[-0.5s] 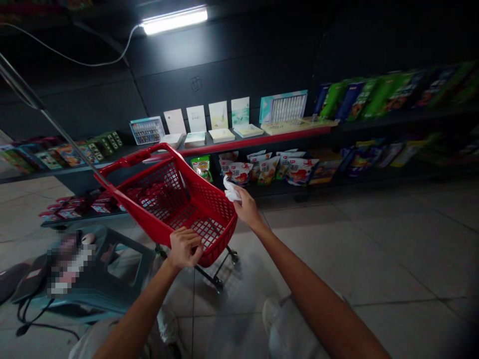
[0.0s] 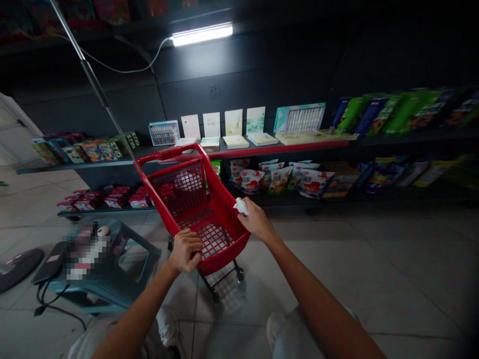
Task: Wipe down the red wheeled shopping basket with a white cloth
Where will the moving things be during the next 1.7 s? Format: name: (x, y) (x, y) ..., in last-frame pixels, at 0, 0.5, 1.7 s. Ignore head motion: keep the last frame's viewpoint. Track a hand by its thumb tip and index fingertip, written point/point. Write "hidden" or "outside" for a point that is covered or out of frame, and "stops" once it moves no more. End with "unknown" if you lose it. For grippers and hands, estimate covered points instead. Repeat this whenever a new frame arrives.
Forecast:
red wheeled shopping basket: (196, 211) (206, 207) (216, 200)
white cloth: (241, 206) (243, 210) (209, 232)
left hand: (199, 253)/(192, 257) (197, 235)/(198, 242) (195, 215)/(201, 214)
right hand: (241, 214)/(239, 205) (243, 217)/(241, 208) (210, 234)/(208, 225)

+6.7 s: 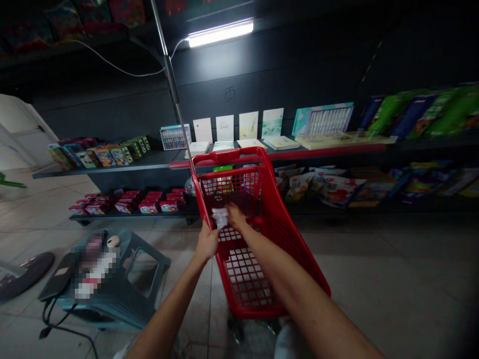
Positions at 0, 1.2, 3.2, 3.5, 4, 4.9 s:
red wheeled shopping basket: (247, 237) (248, 231) (241, 225) (241, 224) (239, 226) (237, 225)

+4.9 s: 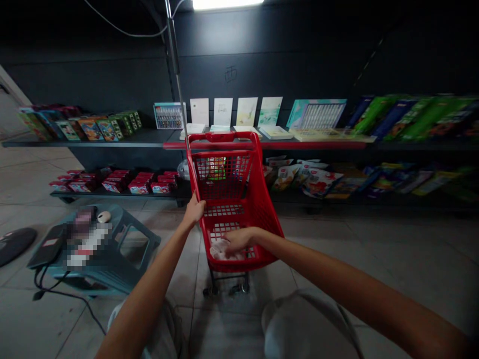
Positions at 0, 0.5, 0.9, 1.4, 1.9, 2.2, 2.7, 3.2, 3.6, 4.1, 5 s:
red wheeled shopping basket: (228, 204) (228, 203) (227, 202) (224, 204) (222, 208) (221, 214) (227, 210) (233, 205) (237, 204) (236, 202) (240, 195)
white cloth: (223, 249) (240, 247) (226, 240) (225, 240) (217, 254) (213, 258) (227, 248) (252, 197) (217, 223) (227, 214) (248, 196)
left hand: (204, 204)/(204, 190) (202, 199)/(203, 188) (215, 217)/(217, 215) (224, 242)/(217, 249) (213, 255)/(205, 264) (201, 256)/(192, 266) (192, 247)/(184, 255) (185, 227)/(187, 232) (212, 239)/(203, 242) (207, 234)/(196, 240) (208, 221)/(204, 219)
right hand: (228, 256)/(227, 254) (253, 246)/(250, 251) (226, 240)/(230, 237) (227, 244)/(231, 248) (216, 253)/(224, 255) (213, 263)/(223, 263) (226, 252)/(229, 249) (253, 197)/(258, 193) (211, 225)/(221, 226) unknown

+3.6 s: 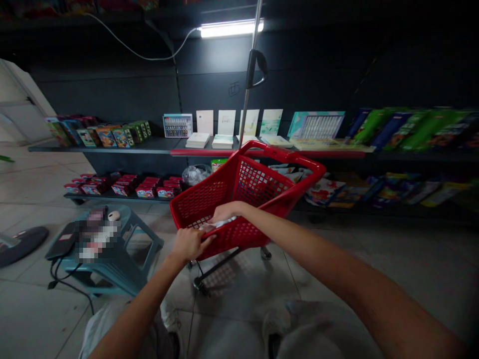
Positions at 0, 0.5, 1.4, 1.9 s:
red wheeled shopping basket: (238, 205) (237, 203) (241, 198) (243, 196)
white cloth: (219, 222) (229, 214) (248, 197) (283, 198)
left hand: (214, 237)/(205, 240) (209, 232)/(199, 238) (211, 220)/(207, 219) (215, 215)/(208, 222)

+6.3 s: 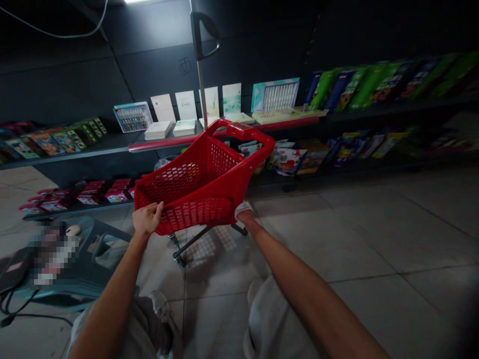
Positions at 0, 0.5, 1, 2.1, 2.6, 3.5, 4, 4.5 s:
red wheeled shopping basket: (202, 185) (201, 185) (200, 184) (184, 186) (171, 193) (169, 192) (170, 194) (174, 190)
white cloth: hidden hidden (238, 185) (214, 180) (193, 187) (216, 163) (202, 172) (224, 154)
left hand: (162, 204)/(159, 216) (160, 203)/(157, 215) (156, 200)/(156, 193) (175, 195)/(177, 189) (162, 200)/(173, 206) (148, 201)/(160, 206) (148, 196)/(154, 206) (132, 193)/(145, 198)

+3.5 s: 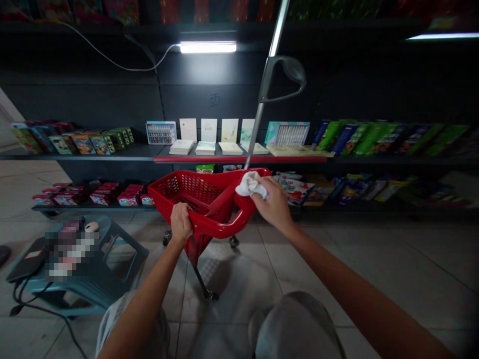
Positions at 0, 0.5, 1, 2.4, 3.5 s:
red wheeled shopping basket: (205, 203) (206, 205) (207, 202) (170, 208) (178, 214)
white cloth: (251, 185) (239, 191) (254, 178) (202, 156) (184, 206)
left hand: (185, 209)/(191, 215) (183, 204)/(185, 214) (172, 199)/(180, 205) (174, 193)/(174, 198) (184, 219)/(170, 219)
right hand: (253, 193)/(248, 185) (248, 197)/(238, 190) (260, 181)/(256, 180) (193, 170)/(194, 168) (180, 217)/(173, 200)

